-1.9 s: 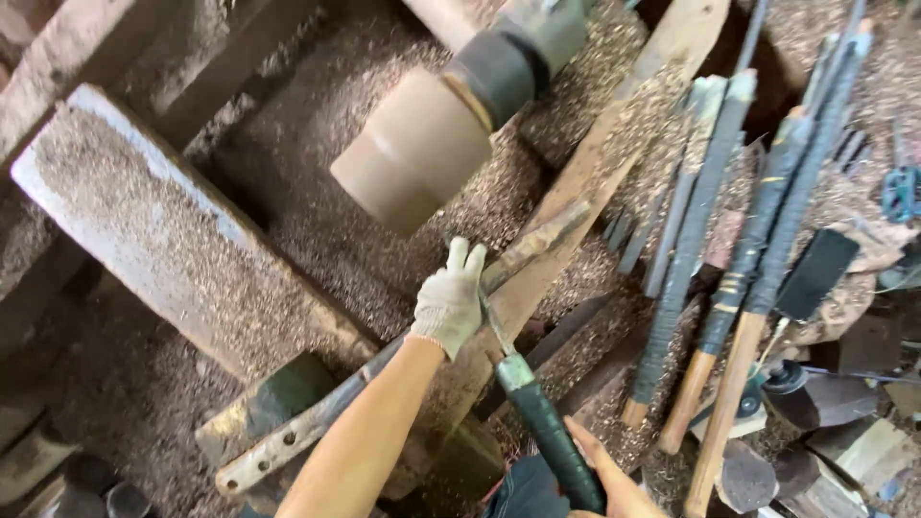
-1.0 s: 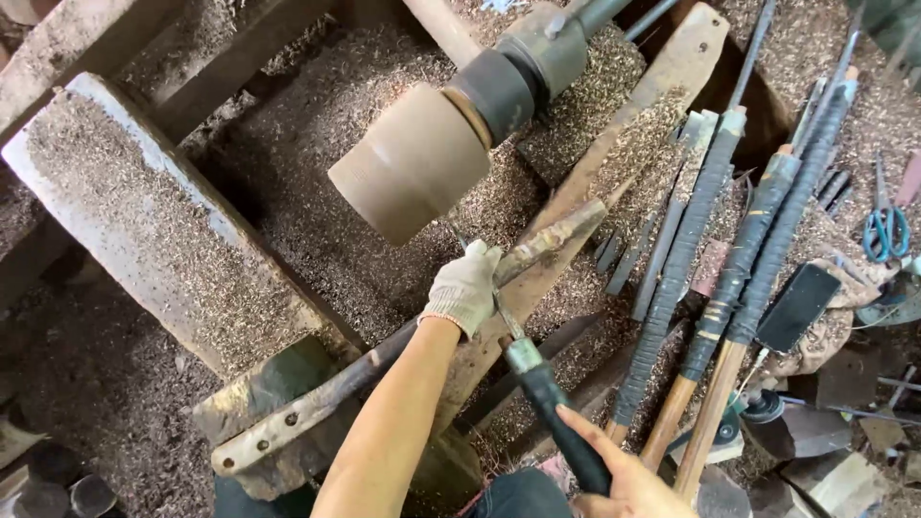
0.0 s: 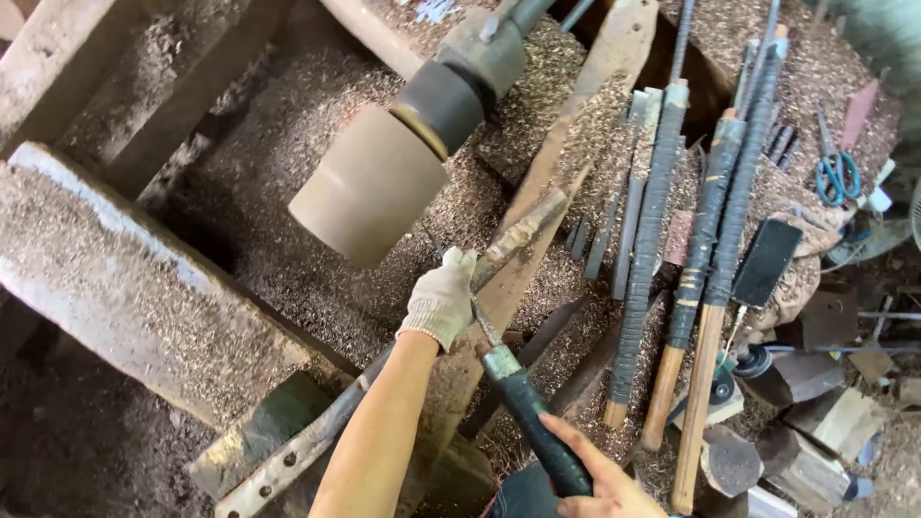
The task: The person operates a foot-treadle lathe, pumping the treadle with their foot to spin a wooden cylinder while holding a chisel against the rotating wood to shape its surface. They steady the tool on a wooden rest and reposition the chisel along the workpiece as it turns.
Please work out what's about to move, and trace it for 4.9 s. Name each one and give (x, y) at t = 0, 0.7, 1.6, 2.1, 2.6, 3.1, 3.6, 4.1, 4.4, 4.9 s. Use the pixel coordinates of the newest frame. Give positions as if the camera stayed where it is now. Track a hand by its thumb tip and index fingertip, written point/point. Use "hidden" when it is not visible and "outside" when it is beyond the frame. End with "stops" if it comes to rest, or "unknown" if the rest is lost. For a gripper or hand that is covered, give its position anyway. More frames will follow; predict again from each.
long chisel with dark green taped handle: (520, 394) (527, 388) (520, 391) (522, 389) (533, 378) (514, 390) (500, 395) (517, 388) (532, 377) (513, 392)
left hand: (459, 284)/(469, 262) (454, 288)/(462, 261) (448, 299)/(463, 249) (447, 294)/(459, 250) (446, 291)/(452, 267) (441, 293)/(453, 263) (436, 299)/(450, 262) (443, 286)/(450, 267) (447, 277)/(447, 272) (437, 303)/(449, 276)
right hand: (565, 508)/(537, 421) (591, 498)/(546, 411) (570, 511)/(538, 431) (583, 505)/(544, 429) (607, 483)/(551, 409) (570, 505)/(535, 432) (541, 511)/(519, 438) (576, 502)/(543, 434) (600, 482)/(562, 415) (569, 510)/(540, 437)

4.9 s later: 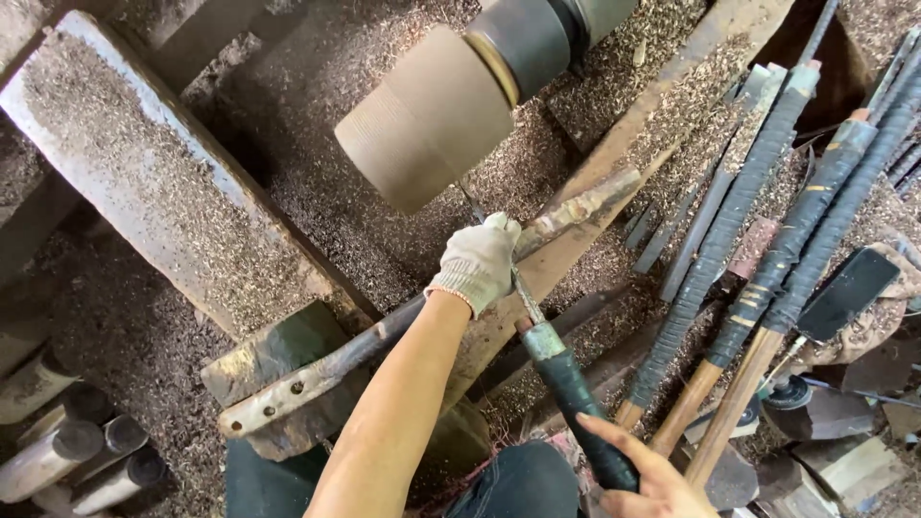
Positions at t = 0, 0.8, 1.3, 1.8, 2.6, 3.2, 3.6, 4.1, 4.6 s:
long chisel with dark green taped handle: (561, 376) (541, 389) (583, 367) (575, 364) (558, 382) (564, 369) (584, 366) (575, 364) (558, 371)
left hand: (492, 270)/(507, 242) (488, 267)/(505, 240) (495, 263)/(504, 241) (497, 270)/(502, 247) (492, 271)/(516, 222) (515, 237)/(510, 231) (518, 233)/(506, 237) (505, 256)/(512, 240) (521, 230)/(511, 232)
right hand: (607, 506)/(582, 425) (563, 506)/(558, 430) (646, 491)/(609, 412) (635, 471)/(606, 404) (594, 493)/(599, 404) (596, 478)/(593, 387) (637, 479)/(609, 391) (622, 480)/(599, 395) (584, 481)/(579, 409)

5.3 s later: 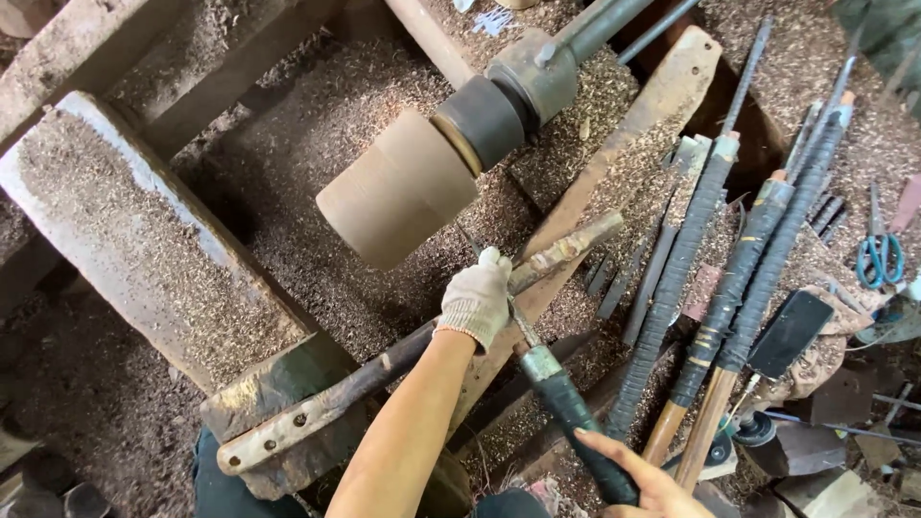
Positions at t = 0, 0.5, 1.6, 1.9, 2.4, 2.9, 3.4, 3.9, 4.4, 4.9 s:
long chisel with dark green taped handle: (558, 394) (574, 384) (567, 387) (576, 384) (550, 396) (551, 399) (566, 380) (559, 386) (544, 400) (562, 390)
left hand: (504, 267)/(495, 269) (497, 289)/(501, 275) (495, 279)/(488, 270) (495, 285)/(492, 279) (501, 270)/(492, 269) stops
right hand: (606, 508)/(579, 432) (637, 504)/(599, 436) (628, 502)/(593, 432) (644, 495)/(599, 425) outside/(571, 444) outside/(570, 447) (629, 493)/(592, 422) (622, 505)/(588, 434) (580, 500)/(566, 440) (622, 498)/(586, 428)

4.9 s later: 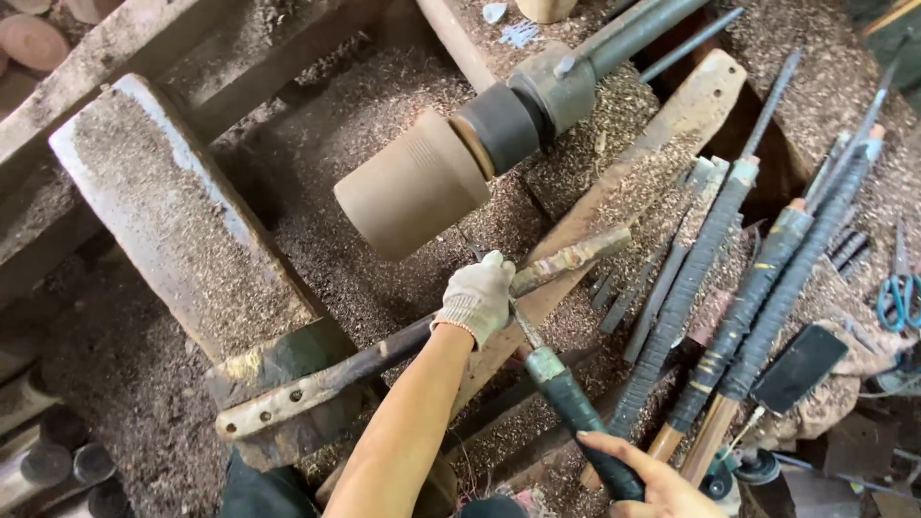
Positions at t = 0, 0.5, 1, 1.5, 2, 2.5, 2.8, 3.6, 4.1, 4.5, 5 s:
long chisel with dark green taped handle: (563, 394) (569, 388) (544, 404) (562, 424) (594, 404) (600, 395) (586, 402) (583, 392) (572, 402) (590, 391) (584, 393)
wooden tool rest bar with holes: (419, 334) (419, 334) (419, 334) (414, 338) (429, 344) (451, 331) stops
left hand: (509, 268)/(498, 275) (504, 277)/(500, 274) (507, 267)/(498, 273) (492, 296)/(520, 251) (536, 279)/(560, 248) (530, 289)/(543, 263) (530, 285)/(538, 264) (523, 294)/(529, 270) (526, 285)/(530, 266) (524, 291)/(526, 264) (528, 271)/(527, 269)
right hand: (613, 511)/(584, 438) (626, 510)/(595, 437) outside/(564, 454) outside/(598, 447) outside/(630, 447) (645, 516)/(621, 409) (613, 499)/(608, 416) (620, 493)/(603, 425) (599, 491)/(586, 445) (625, 495)/(599, 429) (625, 498)/(597, 435)

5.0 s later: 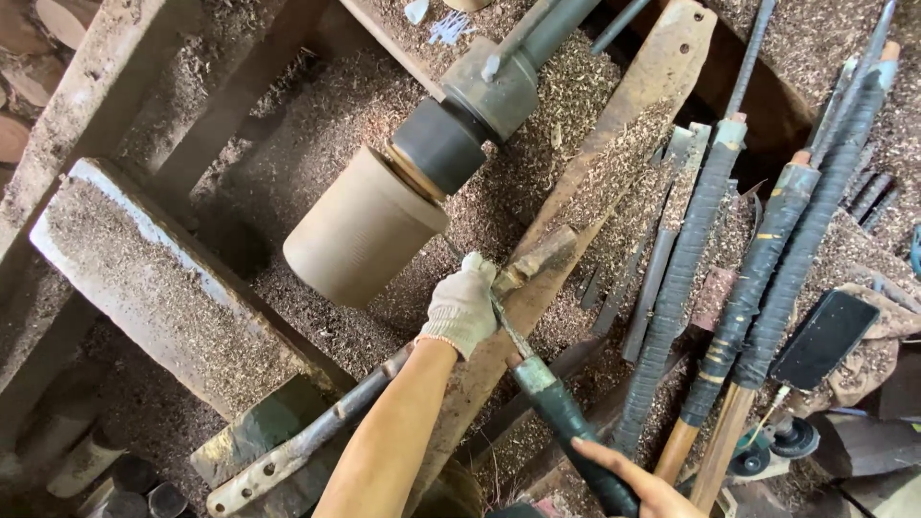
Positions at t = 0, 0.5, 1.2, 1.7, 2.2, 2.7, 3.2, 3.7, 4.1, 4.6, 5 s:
long chisel with dark green taped handle: (554, 404) (550, 409) (574, 401) (560, 403) (552, 409) (569, 400) (559, 407) (553, 409) (560, 402) (559, 403) (556, 416)
left hand: (490, 282)/(490, 279) (491, 292)/(492, 274) (488, 305)/(493, 278) (492, 283)/(497, 263) (503, 279)/(500, 270) (493, 274)/(485, 267) (490, 291)/(491, 274) (492, 287)/(495, 269) (484, 297)/(487, 271) (492, 275)/(487, 270) (504, 286)/(511, 272)
right hand: (599, 512)/(574, 445) (580, 504)/(570, 444) outside/(599, 445) outside/(586, 452) outside/(572, 457) outside/(594, 450) outside/(580, 455) outside/(571, 456) outside/(585, 445) outside/(575, 450) outside/(572, 463)

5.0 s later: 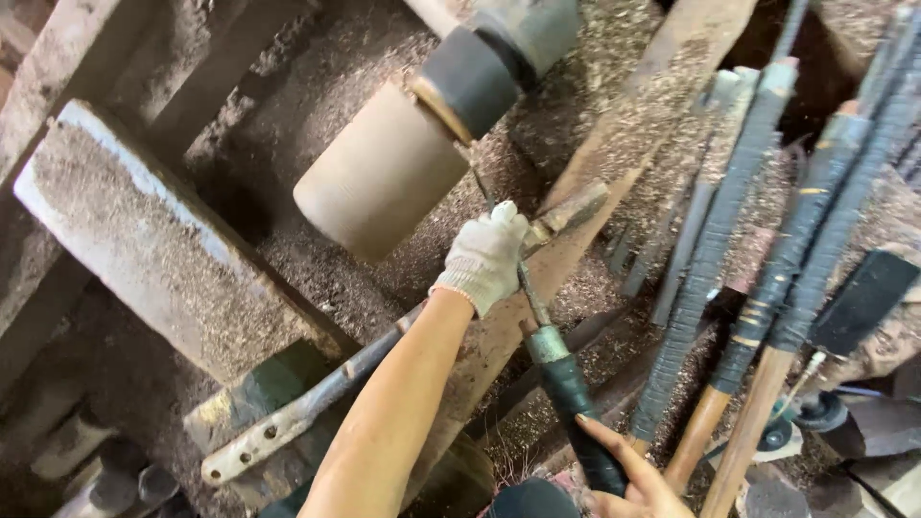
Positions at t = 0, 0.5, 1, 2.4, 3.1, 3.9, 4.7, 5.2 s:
long chisel with dark green taped handle: (563, 381) (881, 282) (780, 188) (747, 204) stops
chisel with black and yellow taped handle: (799, 223) (799, 223) (799, 223) hidden (480, 484) (442, 465) (431, 458) (414, 448)
wooden tool rest bar with holes: (403, 331) (458, 283) (467, 278) (392, 311) (355, 314) (351, 308) (359, 302) (359, 302)
left hand: (508, 251)/(513, 236) (465, 310)/(450, 248) (461, 312)/(441, 262) (426, 296)/(424, 269) (345, 330)/(362, 309) (357, 316)/(392, 260) (404, 297)/(432, 250) (398, 299)/(432, 247)
right hand: (592, 504)/(582, 426) outside (750, 298)/(791, 280) unknown

